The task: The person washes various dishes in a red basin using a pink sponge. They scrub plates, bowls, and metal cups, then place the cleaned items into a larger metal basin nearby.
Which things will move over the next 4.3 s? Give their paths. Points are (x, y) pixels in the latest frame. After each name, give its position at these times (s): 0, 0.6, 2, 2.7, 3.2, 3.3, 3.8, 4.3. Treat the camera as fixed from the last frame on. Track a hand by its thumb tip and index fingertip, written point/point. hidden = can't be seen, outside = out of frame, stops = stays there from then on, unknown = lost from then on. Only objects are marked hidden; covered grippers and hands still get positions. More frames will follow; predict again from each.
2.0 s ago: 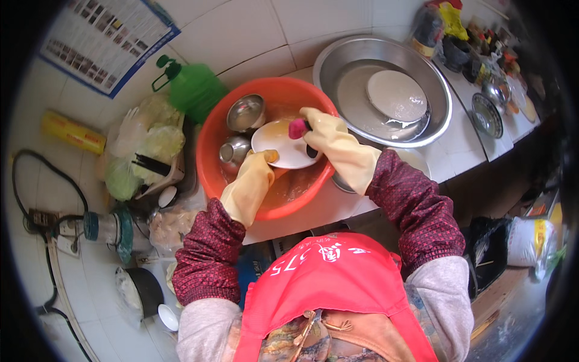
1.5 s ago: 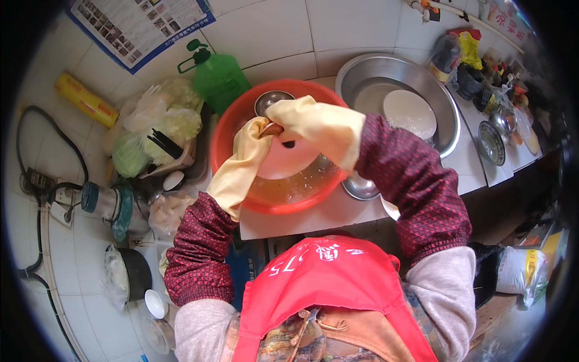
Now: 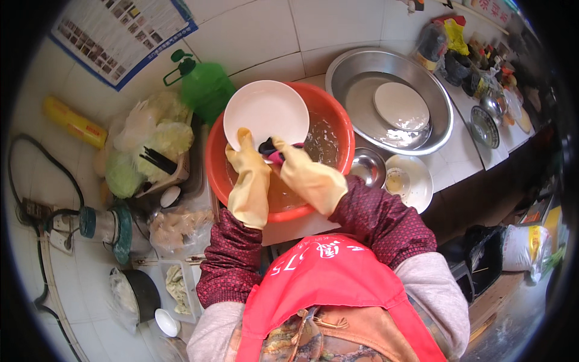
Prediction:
pink and black sponge cloth: (271, 152) (316, 133) (315, 134) (313, 133) (309, 141) (308, 142) (303, 150) (309, 105)
white plate: (266, 116) (283, 151) (304, 149) (299, 106) (383, 105) (385, 107) (400, 104) (400, 104)
left hand: (244, 130)/(234, 135) (263, 142)/(254, 136) (287, 157)/(290, 152) (258, 96)/(259, 89) (368, 94)/(364, 95) (369, 96)/(366, 100) (298, 79)/(300, 92) (391, 212)/(389, 221)
right hand: (280, 158)/(274, 148) (314, 137)/(314, 130) (312, 134)/(313, 128) (308, 133)/(310, 127) (305, 155)/(300, 158) (317, 173)/(309, 175) (306, 153)/(305, 145) (305, 108)/(310, 102)

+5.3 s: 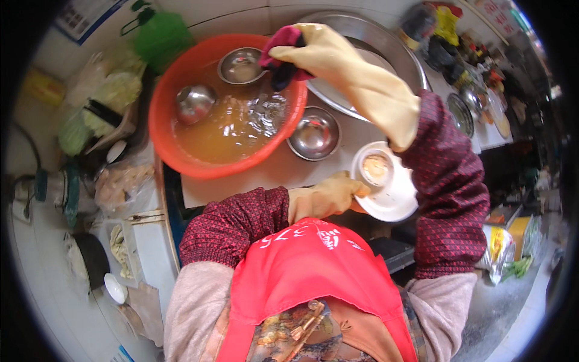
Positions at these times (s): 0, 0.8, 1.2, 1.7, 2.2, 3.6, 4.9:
pink and black sponge cloth: (282, 56) (257, 68) (260, 87) (228, 102) (255, 127) (222, 117) (236, 93)
white plate: (387, 183) (228, 124) (212, 135) (230, 129) (234, 127) (248, 128) (228, 111)
small clear plastic dish: (375, 167) (218, 111) (260, 93) stops
left hand: (366, 191)/(375, 184) (216, 136)/(220, 118) (193, 158)/(201, 138) (207, 146)/(216, 136) (204, 113)/(219, 120) (216, 126)/(218, 114) (198, 98)/(200, 91)
right hand: (272, 52)/(272, 55) (252, 66)/(250, 69) (256, 86)/(254, 90) (231, 107)/(236, 103) (251, 126)/(249, 121) (223, 113)/(210, 102) (229, 86)/(221, 86)

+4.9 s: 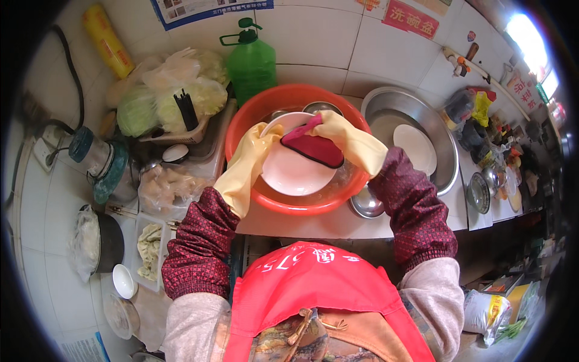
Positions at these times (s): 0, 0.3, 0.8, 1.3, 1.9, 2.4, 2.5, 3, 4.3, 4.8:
pink and black sponge cloth: (312, 143) (296, 147) (301, 142) (285, 154) (336, 155) (337, 155) (335, 155) (336, 155) (334, 157) (330, 158)
white plate: (298, 156) (293, 117) (295, 160) (287, 124) (293, 154) (313, 170) (310, 166) (310, 170) (291, 147) (370, 111)
left hand: (277, 135)/(280, 129) (269, 126)/(265, 126) (278, 139)/(280, 132) (259, 125)/(253, 129) (276, 136)/(270, 135) (287, 162)/(284, 162) (287, 160)/(284, 160) (284, 164)/(284, 166) (260, 128)/(260, 125) (322, 99)/(327, 91)
right hand: (308, 134)/(300, 132) (300, 149)/(298, 138) (302, 137)/(295, 134) (285, 152)/(280, 153) (339, 159)/(337, 143) (343, 159)/(339, 145) (341, 160)/(337, 143) (342, 159)/(339, 146) (340, 160)/(337, 148) (331, 159)/(329, 153)

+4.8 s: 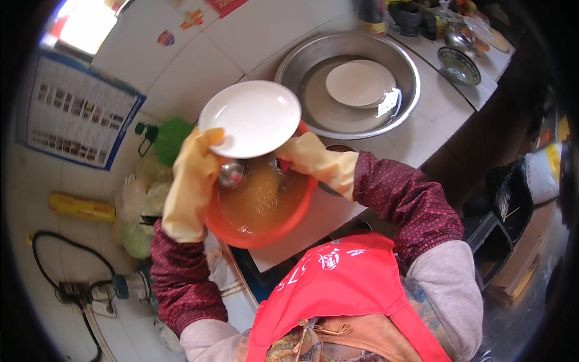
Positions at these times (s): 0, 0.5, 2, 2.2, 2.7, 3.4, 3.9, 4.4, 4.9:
pink and black sponge cloth: (285, 163) hidden (258, 131) (260, 132) (258, 172) (258, 196) (260, 179) (252, 194) (252, 162)
white plate: (250, 119) (350, 88) (359, 84) stops
small steel bowl: (252, 137) (252, 137) (258, 132) (259, 133) (257, 182) (255, 185) (264, 184) (252, 180) (245, 182)
left hand: (222, 138)/(223, 125) (335, 92)/(336, 92) (231, 188)/(247, 191) (231, 188)/(247, 191) (230, 190)/(247, 186) (239, 181)/(253, 181) (242, 171)/(255, 171) (236, 174)/(244, 178) (217, 179)/(238, 170)
right hand: (286, 163)/(281, 160) (295, 168)/(295, 171) (271, 154)/(261, 144) (271, 149)/(264, 145) (253, 187)/(255, 183) (263, 205)/(253, 199) (267, 197)/(258, 193) (259, 207)/(246, 202) (243, 172)/(234, 176)

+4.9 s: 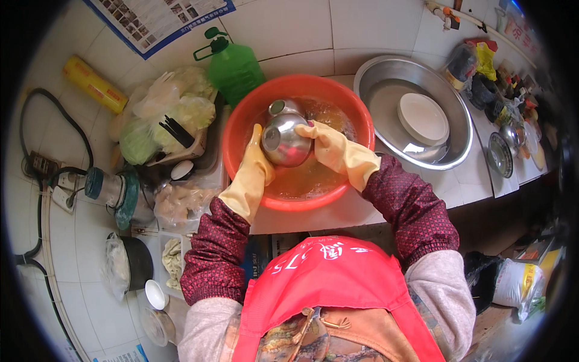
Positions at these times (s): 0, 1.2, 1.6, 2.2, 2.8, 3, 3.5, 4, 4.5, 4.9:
pink and black sponge cloth: (311, 126) (315, 148) (315, 160) (318, 171) (344, 123) (348, 123) (349, 125) (348, 130) stops
small steel bowl: (287, 140) (291, 147) (287, 142) (292, 146) (330, 152) (332, 151) (327, 150) (326, 153) (325, 138) (317, 139)
left hand: (257, 123)/(279, 126) (289, 153)/(290, 142) (273, 132)/(288, 128) (301, 166)/(288, 170) (327, 158)/(325, 159) (331, 175)/(327, 167) (317, 167)/(321, 160) (322, 157)/(316, 160) (318, 166)/(322, 161) (305, 125)/(314, 131)
right hand: (298, 130)/(285, 129) (295, 125)/(289, 123) (310, 119)/(299, 121) (311, 129)/(304, 134) (341, 115)/(339, 112) (347, 114)/(344, 111) (346, 118)/(343, 115) (343, 125)/(342, 121) stops

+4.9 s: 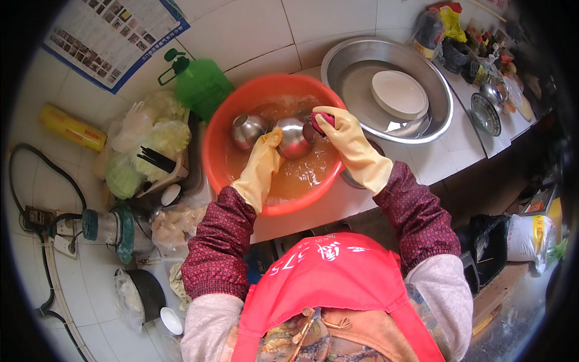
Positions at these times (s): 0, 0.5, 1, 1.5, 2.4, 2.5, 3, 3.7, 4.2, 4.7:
pink and black sponge cloth: (322, 122) (315, 127) (312, 130) (315, 131) (315, 130) (317, 132) (321, 121) (306, 137) (279, 122) (299, 155)
small steel bowl: (292, 138) (321, 72) (350, 85) stops
small steel bowl: (249, 131) (248, 135) (248, 138) (247, 140) (303, 161) (307, 157) (306, 146) (287, 141) (282, 150) (276, 129)
left hand: (280, 126)/(291, 130) (306, 72)/(309, 70) (329, 78)/(326, 80) (241, 122)/(237, 132) (283, 136)/(286, 149) (288, 133)/(293, 150) (308, 135)/(314, 131) (281, 141)/(283, 131) (277, 139)/(280, 131) (266, 133)/(273, 127)
right hand: (317, 118)/(314, 113) (310, 129)/(308, 118) (311, 134)/(309, 128) (312, 135)/(309, 126) (311, 130)/(310, 123) (312, 128)/(312, 124) (314, 119)/(312, 110) (287, 111)/(280, 112) (275, 123)/(269, 120) (296, 102)/(283, 113)

